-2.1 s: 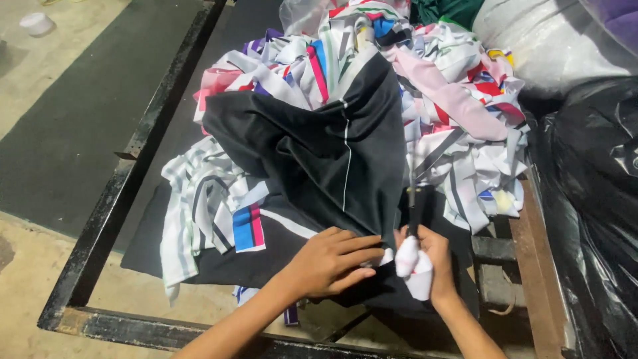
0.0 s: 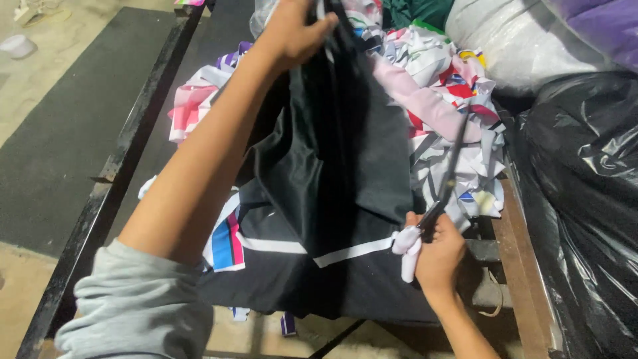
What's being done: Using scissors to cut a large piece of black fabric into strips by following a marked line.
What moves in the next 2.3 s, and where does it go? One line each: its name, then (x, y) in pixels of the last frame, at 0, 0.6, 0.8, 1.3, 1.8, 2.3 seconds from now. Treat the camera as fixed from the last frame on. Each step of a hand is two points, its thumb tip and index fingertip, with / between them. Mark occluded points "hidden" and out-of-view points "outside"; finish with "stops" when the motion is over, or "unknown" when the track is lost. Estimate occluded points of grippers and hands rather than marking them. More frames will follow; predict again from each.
black fabric with white line: (334, 160) (310, 140) (311, 144) (308, 145) stops
large black scissors: (448, 187) (447, 186) (435, 186) (422, 202) (412, 203) (411, 202)
right hand: (408, 218)/(415, 226) (412, 223)/(420, 233) (409, 225)/(417, 236) (392, 233)/(398, 250) (377, 235)/(386, 252) (385, 229)/(386, 245)

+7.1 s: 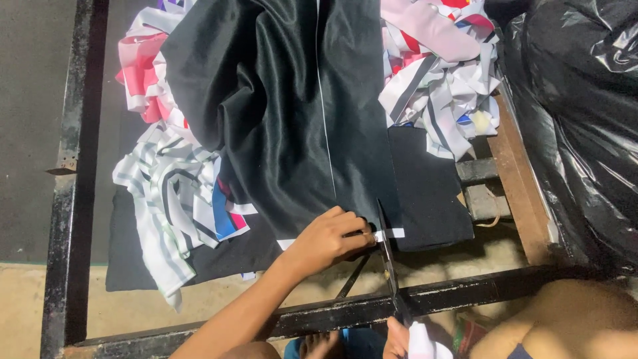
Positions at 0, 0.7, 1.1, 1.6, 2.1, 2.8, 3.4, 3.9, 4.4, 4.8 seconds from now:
large black scissors: (389, 267) (388, 257) (387, 248) (387, 240) (385, 229) (383, 217) (382, 205) (380, 194) (384, 201) (426, 237)
left hand: (364, 236)/(367, 240) (367, 238)/(373, 241) (369, 242)/(373, 245) (367, 242)/(374, 246) (368, 247)/(374, 247) (369, 248)/(370, 250) (371, 251)/(367, 253) (369, 250)/(366, 257) (367, 253)/(365, 248) (363, 235)/(357, 183)
right hand: (417, 328)/(411, 344) (415, 317)/(406, 324) (387, 290)/(400, 325) (418, 291)/(396, 312) (389, 266)/(390, 301) (383, 249)/(388, 281) (379, 237)/(387, 264) (396, 224)/(370, 228) (382, 228)/(392, 256) (399, 286)/(399, 305)

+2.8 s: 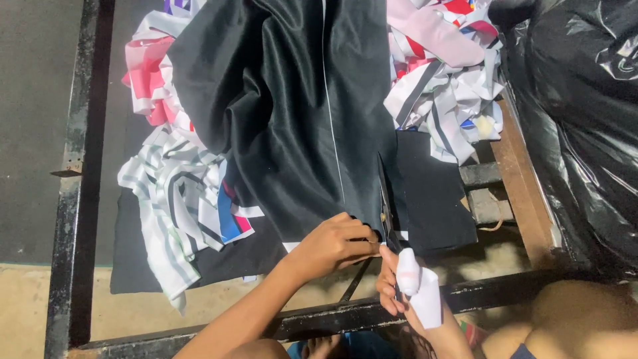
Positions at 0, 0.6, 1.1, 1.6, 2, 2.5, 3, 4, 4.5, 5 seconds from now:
black fabric with white line: (299, 105) (297, 103) (296, 104) (296, 106) (298, 106) (302, 109) (312, 138) (309, 131) (304, 127) (304, 128)
large black scissors: (387, 219) (386, 207) (384, 197) (388, 204) (430, 240) (435, 212) (476, 235) (415, 207) (458, 244) (389, 267)
left hand: (374, 251)/(374, 253) (376, 254)/(372, 256) (374, 253)/(371, 259) (373, 256)/(370, 251) (368, 237)/(361, 186) (370, 242)/(372, 196) (367, 287)/(384, 253) (362, 167)/(350, 122) (369, 191)/(358, 147) (367, 216)/(353, 153)
right hand: (386, 251)/(392, 284) (383, 239)/(391, 266) (400, 227)/(373, 231) (386, 231)/(396, 259) (403, 289)/(403, 307) (411, 253)/(406, 267) (458, 303)/(469, 312) (380, 251)/(379, 242) (436, 283)/(427, 318) (390, 300)/(384, 334)

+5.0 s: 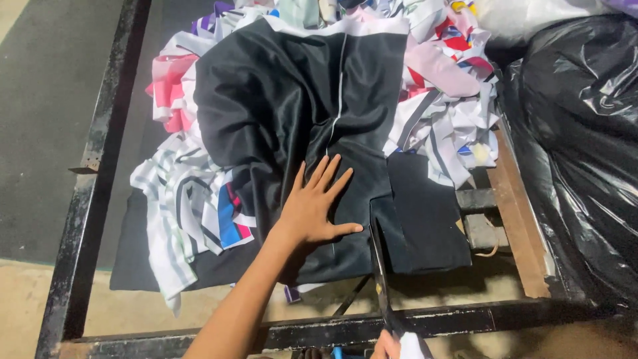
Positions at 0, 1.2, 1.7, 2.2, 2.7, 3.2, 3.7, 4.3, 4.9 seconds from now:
large black scissors: (382, 285) (375, 256) (376, 247) (375, 245) (374, 241) (372, 231) (370, 228) (371, 227) (408, 264)
right hand: (381, 319)/(373, 353) (364, 290)/(368, 335) (391, 289)/(367, 325) (394, 294)/(371, 307) (367, 271)/(374, 313) (370, 269)/(353, 256) (362, 266)/(345, 264) (363, 264)/(348, 258) (432, 341)/(416, 338)

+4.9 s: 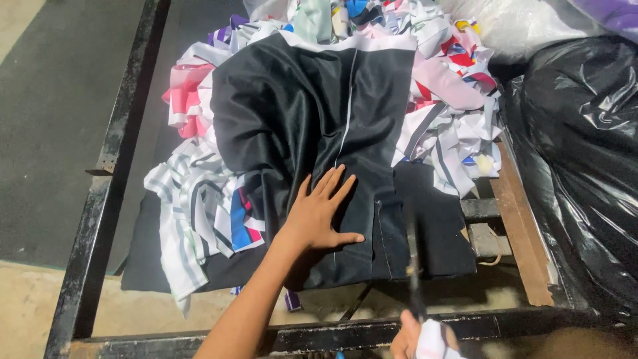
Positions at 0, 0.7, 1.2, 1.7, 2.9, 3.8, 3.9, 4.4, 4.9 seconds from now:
black fabric with white line: (319, 157) (320, 156) (316, 163) (313, 161) (309, 165) stops
large black scissors: (413, 269) (483, 243) (415, 258) (389, 285) (379, 254) (378, 250) (379, 245) (381, 238) (380, 232)
left hand: (363, 240)/(354, 176) (384, 239)/(400, 218) (372, 246)/(353, 188) (371, 240)/(354, 177) (364, 235)/(349, 181) stops
right hand: (437, 345)/(422, 342) (439, 270)/(429, 283) (408, 287)/(397, 334) (397, 326)/(397, 346) (394, 293)/(366, 302) (365, 277)/(363, 330) (370, 270)/(371, 319) (370, 263)/(380, 308) (365, 256)/(376, 295)

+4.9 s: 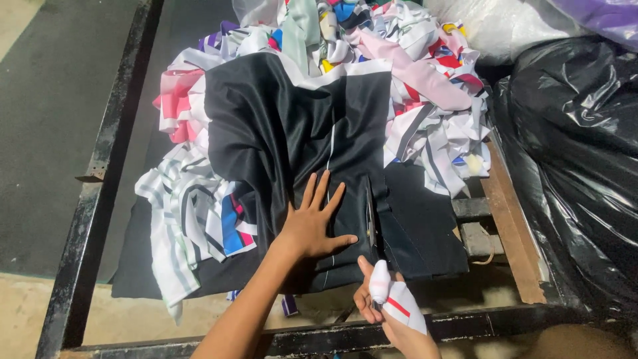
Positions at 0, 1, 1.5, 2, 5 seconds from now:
black fabric with white line: (302, 169) (305, 170) (307, 167) (302, 163) (317, 183)
large black scissors: (372, 232) (383, 240) (420, 270) (446, 234) (386, 278)
left hand: (357, 239)/(343, 183) (356, 236)/(342, 184) (351, 236)/(339, 177) (331, 191)/(319, 160) (366, 235)/(354, 178)
right hand: (358, 257)/(369, 296) (406, 271)/(373, 261) (411, 294)/(385, 335) (410, 272)/(432, 277) (421, 320)/(376, 322)

